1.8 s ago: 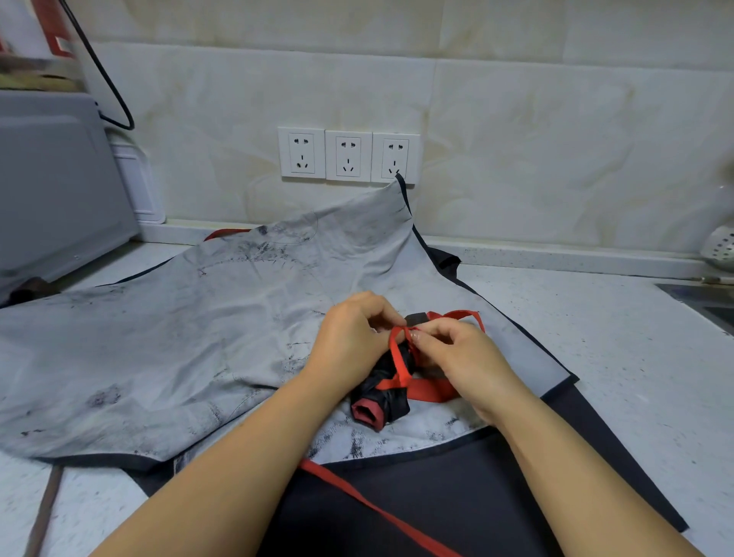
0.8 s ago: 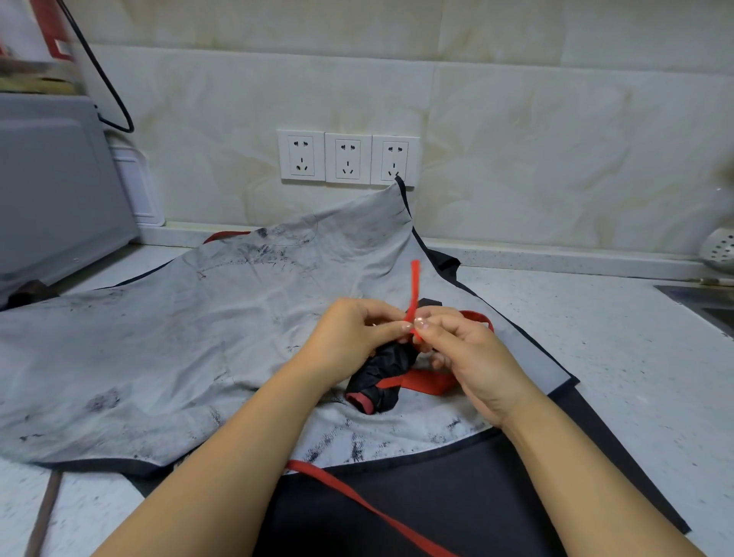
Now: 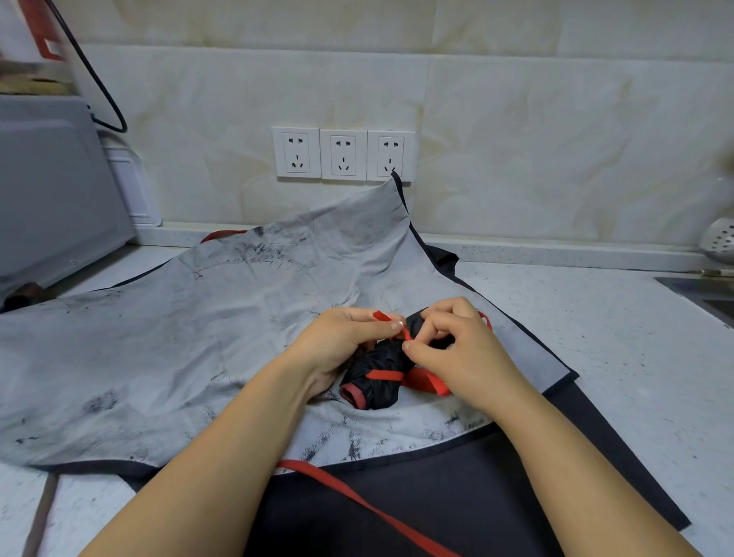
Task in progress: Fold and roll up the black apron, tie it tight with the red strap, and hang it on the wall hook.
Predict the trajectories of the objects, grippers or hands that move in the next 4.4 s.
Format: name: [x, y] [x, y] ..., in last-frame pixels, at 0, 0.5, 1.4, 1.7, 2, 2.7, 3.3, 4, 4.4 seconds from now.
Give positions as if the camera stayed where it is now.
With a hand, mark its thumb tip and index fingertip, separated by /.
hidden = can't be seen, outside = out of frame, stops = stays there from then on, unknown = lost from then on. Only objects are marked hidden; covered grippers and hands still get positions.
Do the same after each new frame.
rolled black apron with red straps: [388, 359] [394, 364] [393, 365] [389, 360] [390, 362] [385, 364] [381, 311] [286, 287] [312, 294]
left hand: [404, 332]/[407, 331] [395, 344]/[400, 335] [394, 331]/[391, 332] [381, 342]/[378, 344] [381, 338]/[376, 345] [380, 334]/[372, 342] [396, 324]/[394, 298] [297, 275]/[300, 277] [335, 304]/[314, 246]
right hand: [403, 349]/[418, 359] [413, 328]/[391, 314] [421, 339]/[423, 347] [422, 345]/[429, 352] [416, 344]/[424, 350] [393, 340]/[387, 340] [446, 298]/[474, 281] [522, 301]/[496, 308] [484, 311]/[461, 297]

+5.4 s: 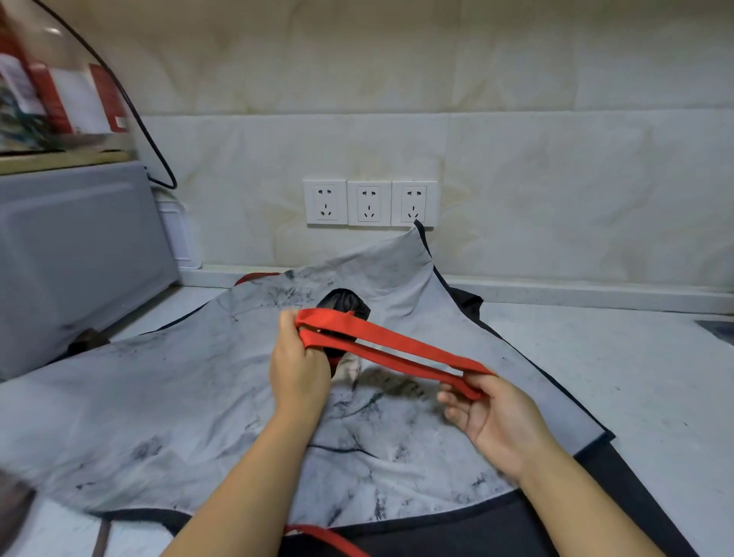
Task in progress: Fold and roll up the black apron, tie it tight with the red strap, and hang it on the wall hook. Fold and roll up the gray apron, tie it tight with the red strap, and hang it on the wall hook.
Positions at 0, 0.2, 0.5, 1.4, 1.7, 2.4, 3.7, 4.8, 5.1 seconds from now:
rolled black apron with red straps: [338, 322] [351, 331] [323, 350] outside outside hidden hidden hidden hidden
left hand: [305, 348]/[311, 327] [321, 351]/[326, 338] [284, 348]/[294, 335] outside outside unknown
right hand: [462, 377]/[445, 366] [460, 381]/[445, 370] [457, 384]/[439, 373] outside outside unknown

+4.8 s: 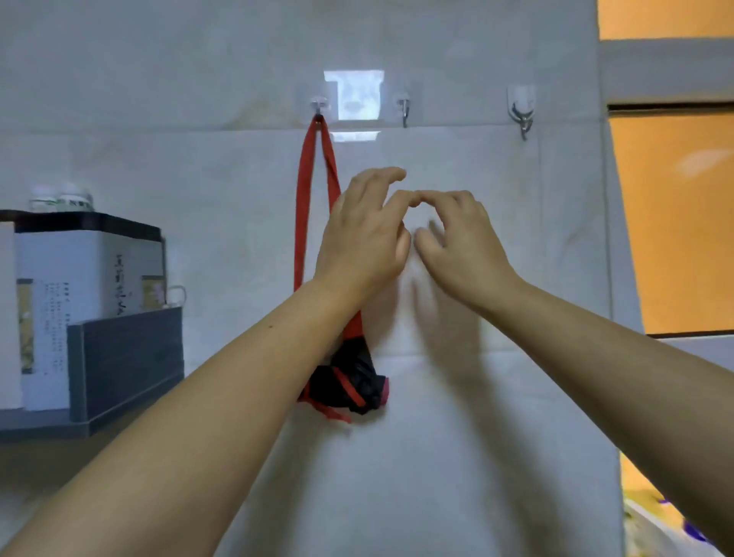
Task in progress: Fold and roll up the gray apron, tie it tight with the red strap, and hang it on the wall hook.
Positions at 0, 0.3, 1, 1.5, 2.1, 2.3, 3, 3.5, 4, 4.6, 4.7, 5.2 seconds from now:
left hand: [399, 234]/[414, 211] [621, 329]/[624, 284] unknown
right hand: [430, 230]/[424, 191] [679, 346]/[672, 281] unknown

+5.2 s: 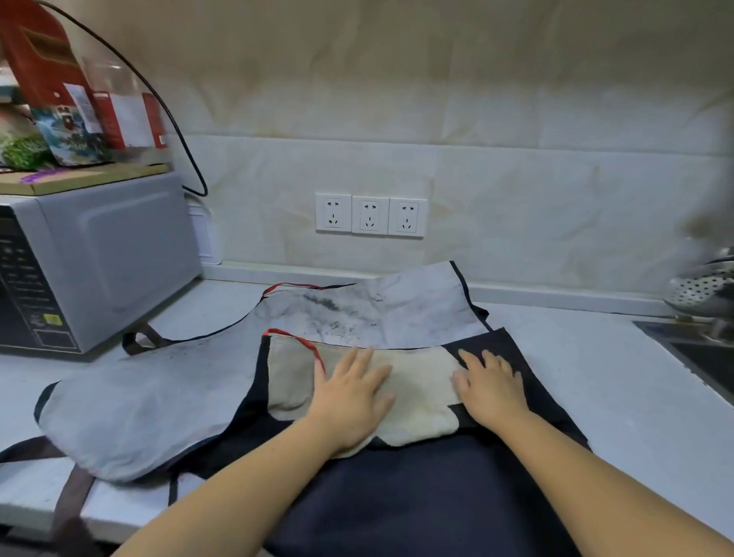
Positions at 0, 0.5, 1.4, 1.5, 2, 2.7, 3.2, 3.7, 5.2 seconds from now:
gray-lined apron with beige patches and red ties: [327, 350] [320, 353] [310, 364] [308, 366] [302, 374] [309, 377] [309, 375] [310, 370] [365, 371]
left hand: [387, 394]/[384, 368] [371, 394]/[360, 366] [248, 389]/[228, 425] [242, 387]/[238, 425] [243, 434]/[225, 421] [282, 415]/[303, 392] [197, 341]/[162, 334] [344, 390]/[335, 357] [446, 377]/[436, 360]
right hand: [466, 368]/[471, 347] [521, 341]/[527, 351] [354, 371]/[365, 346] [358, 372]/[370, 347] [366, 382]/[381, 358] [338, 396]/[336, 380] [340, 398]/[336, 385] [402, 353]/[401, 334] [464, 358]/[469, 350]

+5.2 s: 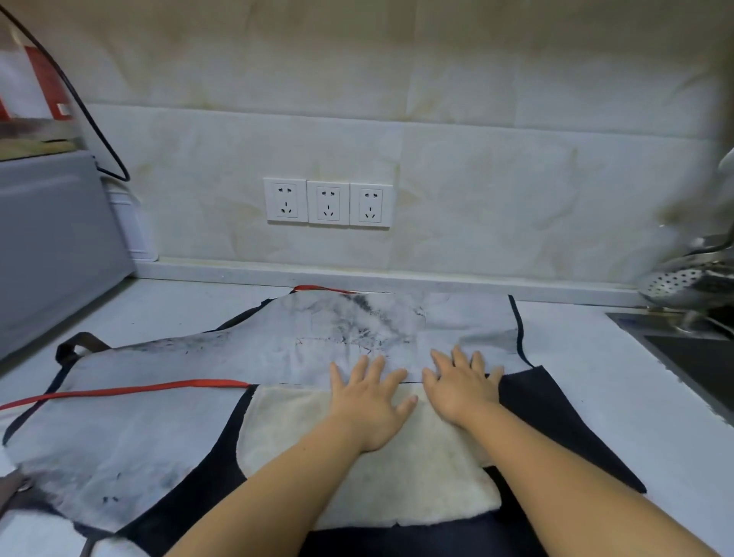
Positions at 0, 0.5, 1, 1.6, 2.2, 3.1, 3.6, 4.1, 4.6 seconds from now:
gray-lined apron with beige patches and red ties: [321, 387] [304, 395] [309, 402] [320, 396] [322, 410] [318, 421] [326, 411] [326, 414] [346, 418]
left hand: [413, 390]/[403, 368] [355, 342]/[353, 322] [353, 343]/[346, 316] [291, 329]/[316, 321] [268, 382]/[256, 353] [426, 427]/[414, 420] [444, 425]/[443, 411] [413, 399]/[423, 395] [337, 402]/[327, 376]
right hand: [433, 365]/[439, 354] [374, 286]/[375, 291] [358, 305]/[371, 304] [353, 402]/[362, 385] [421, 342]/[421, 337] [498, 371]/[516, 391] [517, 339]/[530, 327] [423, 373]/[434, 352] [412, 364]/[424, 342]

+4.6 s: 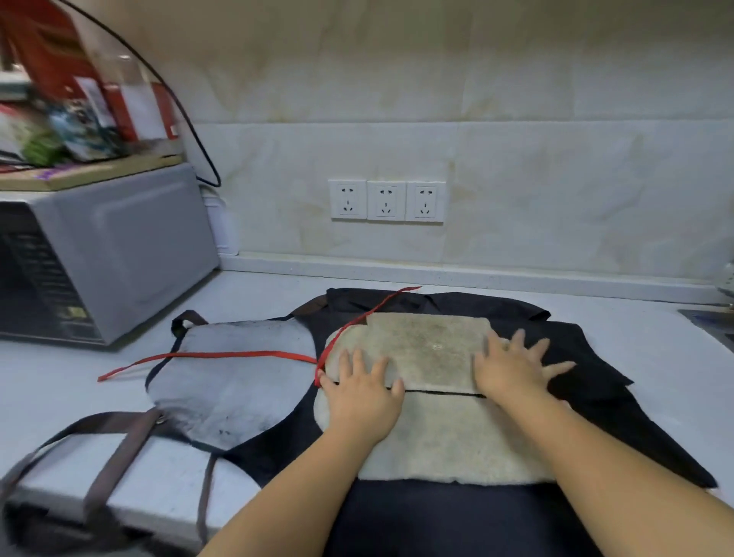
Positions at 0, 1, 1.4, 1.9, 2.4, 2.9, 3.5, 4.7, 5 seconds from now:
gray-lined apron with beige patches and red ties: [401, 393] [387, 389] [405, 395] [394, 394] [382, 398] [368, 400] [378, 397] [388, 396] [389, 397]
left hand: [394, 376]/[384, 355] [317, 356]/[310, 327] [395, 377]/[393, 352] [369, 362]/[371, 364] [302, 363]/[268, 347] [424, 375]/[433, 352] [441, 382]/[436, 355] [196, 356]/[194, 345] [176, 355]/[176, 350]
right hand: [464, 347]/[475, 329] [386, 365]/[386, 349] [418, 329]/[409, 303] [432, 358]/[421, 349] [428, 382]/[413, 371] [432, 367]/[426, 366] [546, 369]/[582, 360] [420, 366]/[426, 344] [420, 367]/[426, 346]

